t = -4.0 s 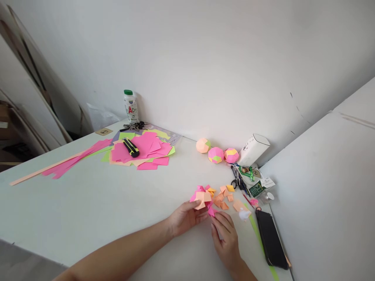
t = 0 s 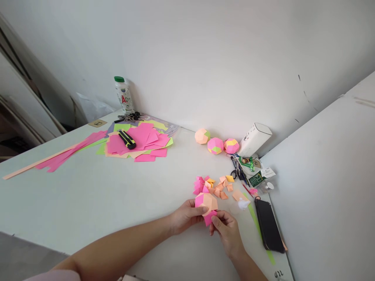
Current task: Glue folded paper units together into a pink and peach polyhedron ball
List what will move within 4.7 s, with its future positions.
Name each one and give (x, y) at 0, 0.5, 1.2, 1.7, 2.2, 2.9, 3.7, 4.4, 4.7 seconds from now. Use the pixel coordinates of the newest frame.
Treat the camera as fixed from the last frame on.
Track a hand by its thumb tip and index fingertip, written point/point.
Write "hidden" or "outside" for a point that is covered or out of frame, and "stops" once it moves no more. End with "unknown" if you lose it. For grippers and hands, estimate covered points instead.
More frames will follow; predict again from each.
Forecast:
folded pink paper unit: (209, 219) (208, 219) (209, 220) (208, 219) (201, 207) (200, 207) (201, 212) stops
small glue bottle with yellow label: (243, 205) (243, 205) (243, 205) (243, 205) (243, 205) (237, 207) (232, 216) (230, 225) (228, 228)
left hand: (208, 208)/(213, 213) (210, 210)/(212, 218) (212, 211)/(217, 218) (214, 215)/(219, 220) (203, 202)/(207, 205) (203, 203)/(209, 200) (205, 207)/(211, 203) stops
right hand: (212, 216)/(212, 221) (212, 216)/(210, 220) (212, 214)/(211, 223) (212, 213)/(209, 222) (219, 210)/(216, 220) (230, 207)/(237, 197) (229, 219)/(233, 211) (225, 226)/(229, 220) (224, 228)/(227, 223)

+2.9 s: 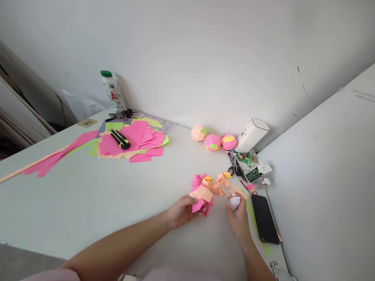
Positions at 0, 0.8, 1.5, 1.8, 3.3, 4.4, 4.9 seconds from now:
folded pink paper unit: (197, 206) (198, 211) stops
small glue bottle with yellow label: (234, 203) (229, 213) (227, 223) (225, 226) (228, 226) (229, 224) (235, 220)
left hand: (200, 202)/(207, 198) (202, 206)/(208, 202) (203, 209)/(209, 204) (204, 208)/(209, 203) (203, 210)/(208, 207) stops
right hand: (227, 204)/(235, 193) (226, 217)/(230, 209) (222, 224)/(225, 218) (221, 226)/(223, 221) (227, 226)/(228, 222) (228, 223)/(231, 224) (239, 215)/(239, 215)

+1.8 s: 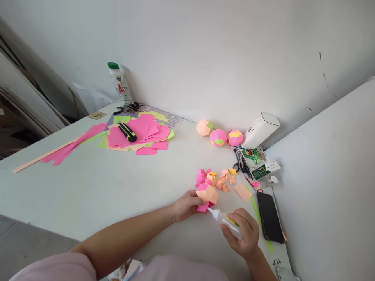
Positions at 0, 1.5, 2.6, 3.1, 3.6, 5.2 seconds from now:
partly built pink and peach paper ball: (207, 193) (207, 194) (208, 195) (207, 194) (205, 187) (203, 182)
folded pink paper unit: (203, 208) (203, 209) (203, 210) (204, 208) (200, 199) (199, 191)
small glue bottle with yellow label: (229, 223) (232, 223) (233, 221) (239, 217) (240, 198) (226, 217)
left hand: (208, 203)/(213, 199) (207, 205)/(212, 203) (208, 205)/(213, 203) (207, 204)/(212, 202) (199, 195)/(203, 197) (200, 187)/(201, 189)
right hand: (225, 222)/(227, 218) (231, 223)/(233, 219) (232, 220)/(235, 221) (244, 213)/(244, 212) (244, 200)/(237, 195) (216, 221)/(213, 213)

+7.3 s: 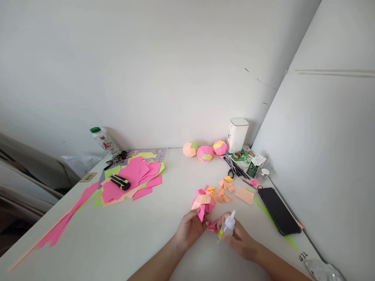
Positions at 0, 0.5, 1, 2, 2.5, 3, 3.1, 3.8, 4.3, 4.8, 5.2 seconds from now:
folded pink paper unit: (202, 213) (207, 219) stops
small glue bottle with yellow label: (227, 227) (230, 220) (231, 218) (234, 216) (236, 214) (235, 215) (235, 215) (231, 215) (235, 213) (241, 211) (237, 217)
left hand: (201, 208)/(204, 207) (207, 213)/(214, 210) (207, 211)/(213, 212) (206, 210)/(212, 209) stops
right hand: (222, 235)/(223, 230) (224, 225)/(226, 227) (225, 222)/(228, 223) (228, 220)/(230, 221) (233, 212)/(230, 214) (232, 213)/(230, 214) (232, 212)/(231, 213) (227, 220)/(227, 214) (233, 221)/(231, 207) (238, 213)/(242, 206) (232, 218)/(237, 211)

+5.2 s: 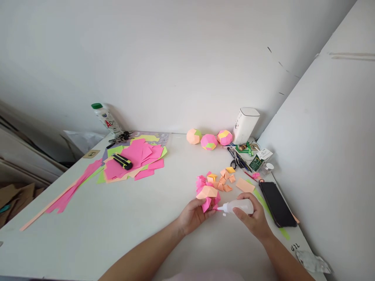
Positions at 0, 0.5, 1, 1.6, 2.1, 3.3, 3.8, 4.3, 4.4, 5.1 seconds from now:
small glue bottle with yellow label: (238, 207) (238, 208) (238, 208) (238, 211) (236, 214) (237, 216) (239, 218) (250, 188) (248, 188) (242, 195)
left hand: (207, 198)/(213, 197) (207, 199)/(213, 197) (207, 199)/(213, 198) (207, 198)/(212, 197) (206, 198)/(211, 196) (207, 198)/(212, 196) (206, 198)/(211, 196) (205, 199)/(209, 195) (204, 199)/(208, 196) (202, 204)/(207, 202)
right hand: (233, 208)/(239, 202) (232, 211)/(237, 204) (233, 211)/(237, 204) (233, 213)/(237, 206) (232, 216)/(235, 208) (234, 220)/(235, 211) (235, 221)/(236, 214) (254, 189)/(248, 192) (251, 188)/(245, 190) (233, 197)/(238, 191)

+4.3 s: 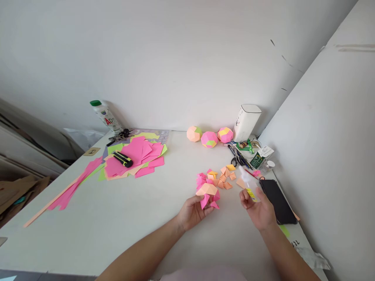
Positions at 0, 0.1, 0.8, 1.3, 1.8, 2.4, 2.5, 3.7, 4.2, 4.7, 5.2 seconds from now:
small glue bottle with yellow label: (250, 186) (249, 186) (242, 193) (243, 193) (231, 201) (225, 207) (225, 203) (242, 191) (247, 192) stops
left hand: (205, 196)/(209, 193) (204, 197)/(209, 194) (202, 201)/(207, 200) (206, 202)/(211, 199) (205, 200)/(211, 195) (200, 193)/(203, 190) (199, 192)/(202, 189) (201, 195)/(205, 192) (201, 196)/(205, 194) (203, 198)/(208, 193) (205, 200)/(210, 196)
right hand: (255, 187)/(248, 190) (251, 186)/(245, 188) (234, 195)/(238, 188) (239, 197)/(247, 178) (234, 202)/(231, 200) (226, 206)/(215, 201) (230, 202)/(221, 198) (239, 192)/(242, 180) (246, 192)/(245, 185) (242, 190)/(247, 180) (239, 208)/(236, 203)

